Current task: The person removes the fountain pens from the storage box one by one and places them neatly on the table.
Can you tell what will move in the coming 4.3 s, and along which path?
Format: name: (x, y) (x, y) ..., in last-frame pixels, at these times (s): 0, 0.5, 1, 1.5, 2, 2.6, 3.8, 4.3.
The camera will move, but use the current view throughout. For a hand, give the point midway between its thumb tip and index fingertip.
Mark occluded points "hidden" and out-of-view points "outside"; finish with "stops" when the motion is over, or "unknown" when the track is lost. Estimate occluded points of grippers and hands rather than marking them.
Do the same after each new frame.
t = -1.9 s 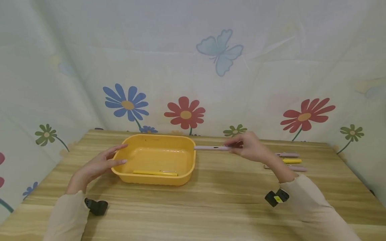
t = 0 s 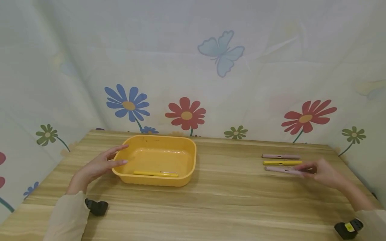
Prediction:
right hand: (291, 172) (291, 176) (289, 177) (288, 177) (283, 167) (256, 156) (194, 151) (169, 158)

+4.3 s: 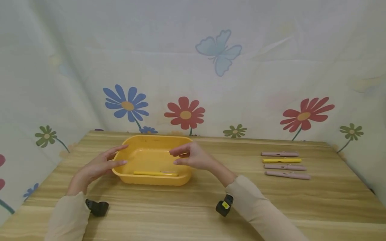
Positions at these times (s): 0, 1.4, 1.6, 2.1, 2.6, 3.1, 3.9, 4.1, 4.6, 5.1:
yellow fountain pen: (156, 174) (156, 175) (156, 174) (156, 167) (166, 159) (181, 153) (216, 154) (228, 154) (256, 159) (273, 166)
right hand: (169, 157) (162, 172) (161, 172) (166, 165) (175, 157) (190, 153) (225, 154) (236, 155) (261, 161) (279, 168)

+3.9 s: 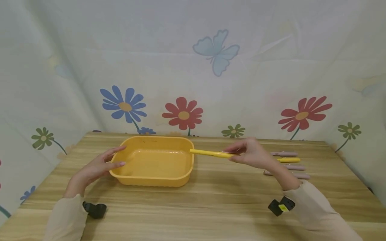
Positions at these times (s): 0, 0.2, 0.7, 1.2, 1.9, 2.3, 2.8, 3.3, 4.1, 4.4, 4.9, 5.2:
yellow fountain pen: (214, 154) (226, 154) (254, 159) (271, 166) (284, 179) (288, 181) stops
right hand: (223, 154) (235, 156) (260, 161) (277, 168) (289, 180) (293, 182) (293, 183) (291, 183) (294, 180) (291, 172) (274, 162) (260, 159)

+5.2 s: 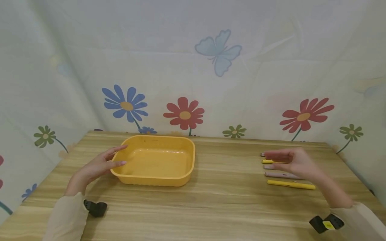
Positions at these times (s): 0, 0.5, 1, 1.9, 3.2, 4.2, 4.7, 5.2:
light blue fountain pen: hidden hidden hidden hidden (151, 172) (155, 165) (154, 168) (159, 164)
right hand: (261, 159) (234, 152) (203, 157) (162, 165) (160, 170) (160, 161) (166, 166) (170, 163)

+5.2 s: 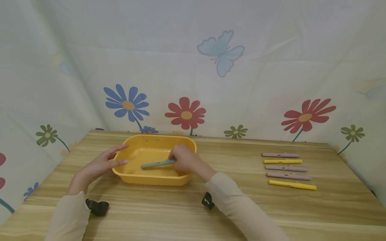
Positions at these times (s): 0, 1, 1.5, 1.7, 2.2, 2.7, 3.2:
light blue fountain pen: (161, 163) (199, 154) (236, 159) (250, 164) (282, 178) (297, 191) (295, 193)
right hand: (172, 163) (207, 154) (242, 160) (256, 166) (287, 181) (301, 193) (301, 196)

